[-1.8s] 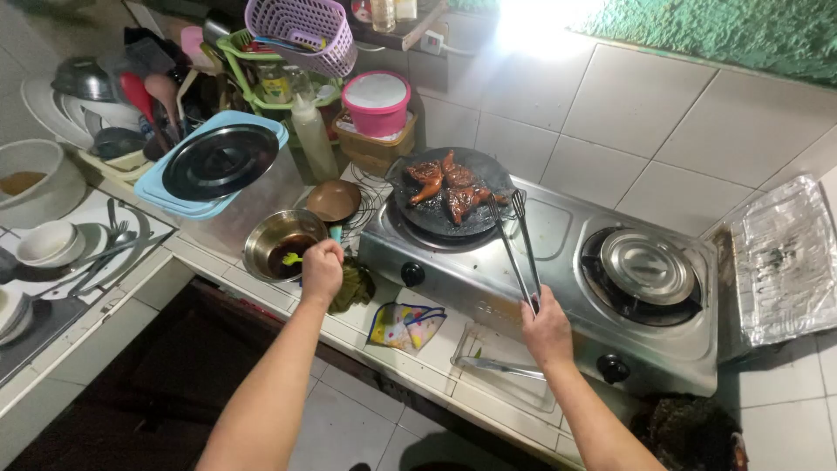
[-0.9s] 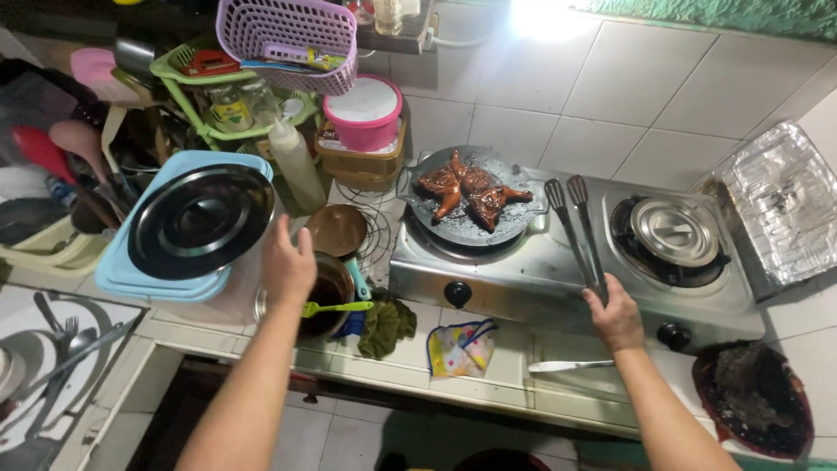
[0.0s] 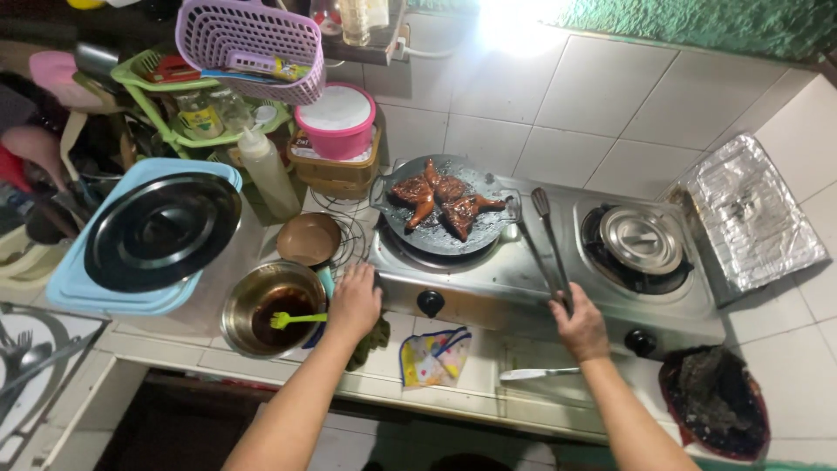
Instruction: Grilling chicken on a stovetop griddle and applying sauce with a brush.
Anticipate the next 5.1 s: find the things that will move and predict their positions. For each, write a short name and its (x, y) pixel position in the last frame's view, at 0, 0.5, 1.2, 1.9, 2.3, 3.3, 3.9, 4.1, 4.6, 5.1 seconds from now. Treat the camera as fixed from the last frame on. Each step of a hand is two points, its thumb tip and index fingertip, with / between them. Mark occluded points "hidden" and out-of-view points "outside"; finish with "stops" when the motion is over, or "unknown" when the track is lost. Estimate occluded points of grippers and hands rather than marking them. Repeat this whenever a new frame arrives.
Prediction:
metal tongs: (548, 251) (539, 248) (535, 247) (540, 249) (548, 248) (539, 249) (533, 247) (534, 248) (537, 249) (515, 274)
left hand: (381, 296)/(370, 265) (406, 283)/(397, 299) (410, 304)/(410, 303) (380, 297)/(380, 300) (364, 289)/(365, 294) (401, 296)/(404, 301) (407, 302)/(409, 306) (407, 301)/(410, 304) (385, 290)/(387, 292) (361, 274)/(366, 278)
right hand: (553, 301)/(572, 281) (553, 302)/(566, 278) (556, 300)/(565, 275) (553, 298)/(563, 278) (556, 299)/(570, 278) (553, 300)/(567, 276) (556, 300)/(566, 275) (556, 302)/(566, 275) (556, 300)/(568, 275) (548, 317)/(555, 286)

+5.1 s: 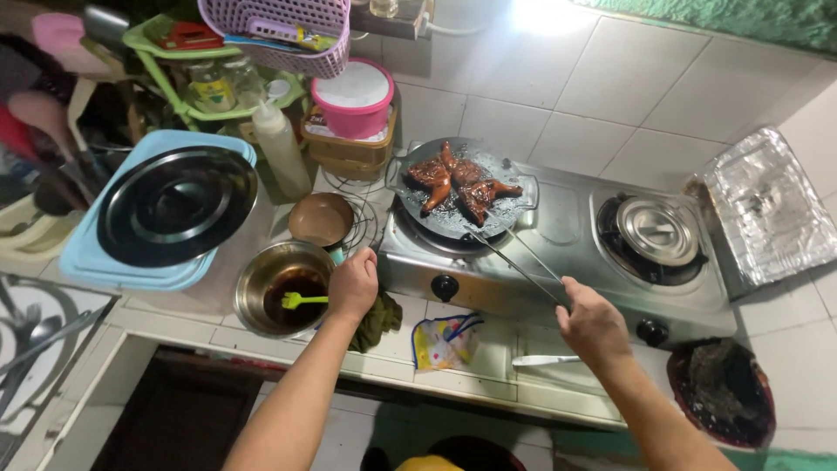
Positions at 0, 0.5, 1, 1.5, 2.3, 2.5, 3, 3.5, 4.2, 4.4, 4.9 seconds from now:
metal tongs: (526, 266) (504, 246) (510, 246) (509, 236) (535, 233) (532, 228) (514, 226) (481, 216) (489, 206) (496, 217) (483, 203)
glazed chicken leg quarter: (433, 179) (433, 179) (433, 179) (433, 179) (433, 179) (433, 179) (433, 179) (434, 174) (439, 166) (446, 167) (434, 171)
left hand: (369, 258)/(373, 263) (368, 253)/(372, 256) (366, 254)/(370, 257) (367, 257)/(371, 260) (388, 260)/(391, 264) (394, 262)/(397, 265) (397, 268)/(400, 271) (384, 259)/(387, 261) (366, 234)/(371, 237) (361, 232)/(367, 234) (359, 228)/(364, 231)
right hand: (557, 310)/(566, 279) (543, 289)/(546, 270) (552, 286)/(553, 268) (559, 283)/(554, 262) (589, 253)/(582, 240) (583, 253)/(577, 238) (568, 251)/(557, 230) (537, 245)/(522, 219) (513, 250)/(511, 241) (515, 265)/(514, 258) (497, 242)/(493, 241)

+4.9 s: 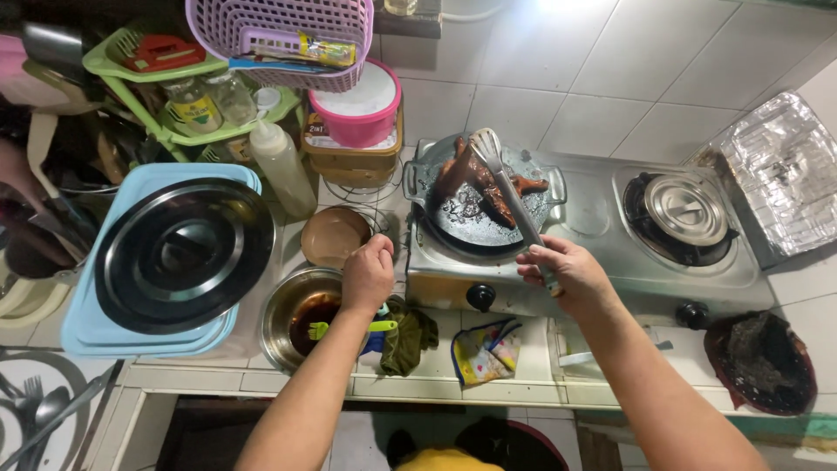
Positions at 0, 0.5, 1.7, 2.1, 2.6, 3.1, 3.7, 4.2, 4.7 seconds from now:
metal tongs: (514, 205) (533, 272) (543, 267) (512, 249) (524, 247) (580, 236) (623, 197) stops
glazed chicken leg quarter: (455, 174) (461, 204) (454, 202) (448, 202) (459, 193) (452, 191) stops
left hand: (385, 248)/(390, 249) (385, 248)/(391, 249) (380, 247)/(387, 247) (382, 249)/(387, 249) (382, 248)/(388, 248) (406, 254)/(410, 255) (415, 282)/(409, 258) stops
right hand: (535, 247)/(527, 244) (557, 312)/(546, 309) (577, 317)/(569, 316) (550, 294)/(557, 270) (566, 292)/(569, 272) (597, 282)/(604, 263) (625, 249)/(629, 234) (625, 253)/(623, 242) (626, 253)/(625, 242)

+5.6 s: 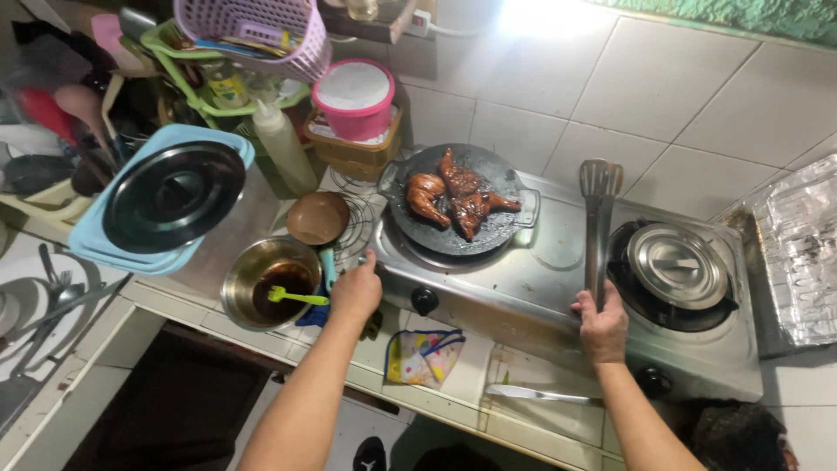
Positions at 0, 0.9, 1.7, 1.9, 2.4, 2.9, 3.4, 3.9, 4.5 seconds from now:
metal tongs: (598, 235) (584, 245) (589, 247) (589, 243) (573, 243) (572, 238) (572, 237) (585, 239) (599, 244)
right hand: (582, 290)/(593, 279) (562, 298)/(574, 290) (563, 295)/(576, 290) (567, 294)/(578, 288) (570, 290)/(564, 292) (572, 291)/(566, 294) (572, 290)/(566, 290) (576, 289)/(570, 293) (583, 291)/(580, 288)

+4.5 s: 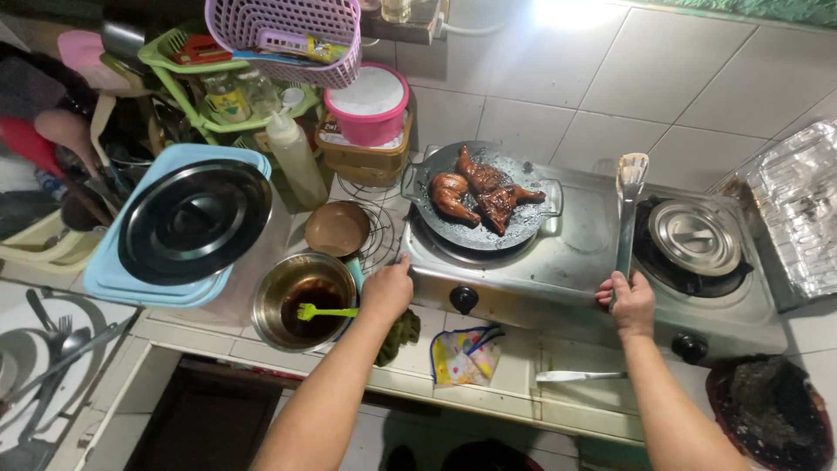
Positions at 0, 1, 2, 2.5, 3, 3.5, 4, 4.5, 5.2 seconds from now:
metal tongs: (626, 226) (610, 222) (611, 217) (618, 221) (621, 223) (613, 221) stops
left hand: (400, 277)/(405, 255) (406, 272)/(409, 250) (409, 272)/(408, 249) (406, 272)/(409, 250) (401, 274)/(406, 253) (403, 271)/(407, 251) (408, 269)/(411, 248) (436, 288)/(430, 273) (434, 323)/(425, 334)

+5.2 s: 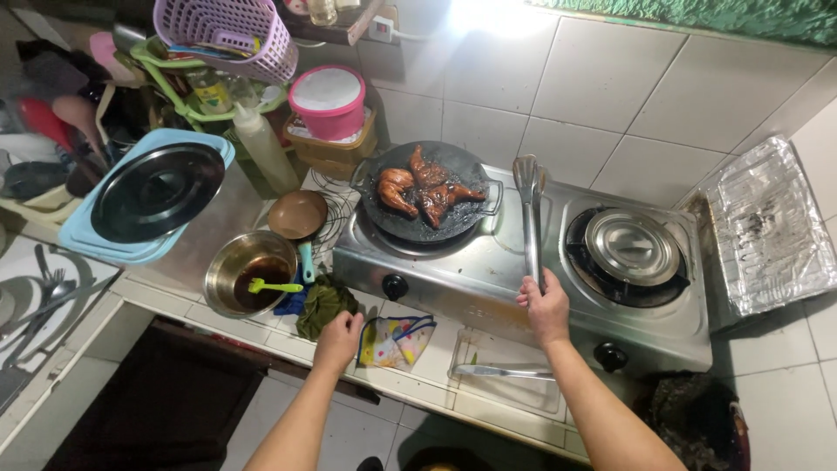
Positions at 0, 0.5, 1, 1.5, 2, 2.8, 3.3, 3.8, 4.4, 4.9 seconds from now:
metal tongs: (532, 226) (533, 233) (489, 260) (499, 230) (510, 211) (530, 210) (522, 241) (505, 236) (508, 226) (515, 234)
left hand: (359, 314)/(353, 325) (361, 328)/(360, 333) (348, 283)/(342, 248) (353, 282)/(348, 246) stops
right hand: (527, 277)/(527, 270) (529, 281)/(533, 275) (515, 318)/(526, 289) (539, 277)/(544, 257) (557, 236)/(553, 218) (578, 241)/(573, 213) (553, 256)/(541, 273) (530, 258)/(524, 267) (533, 243)/(528, 256) (545, 259)/(541, 268)

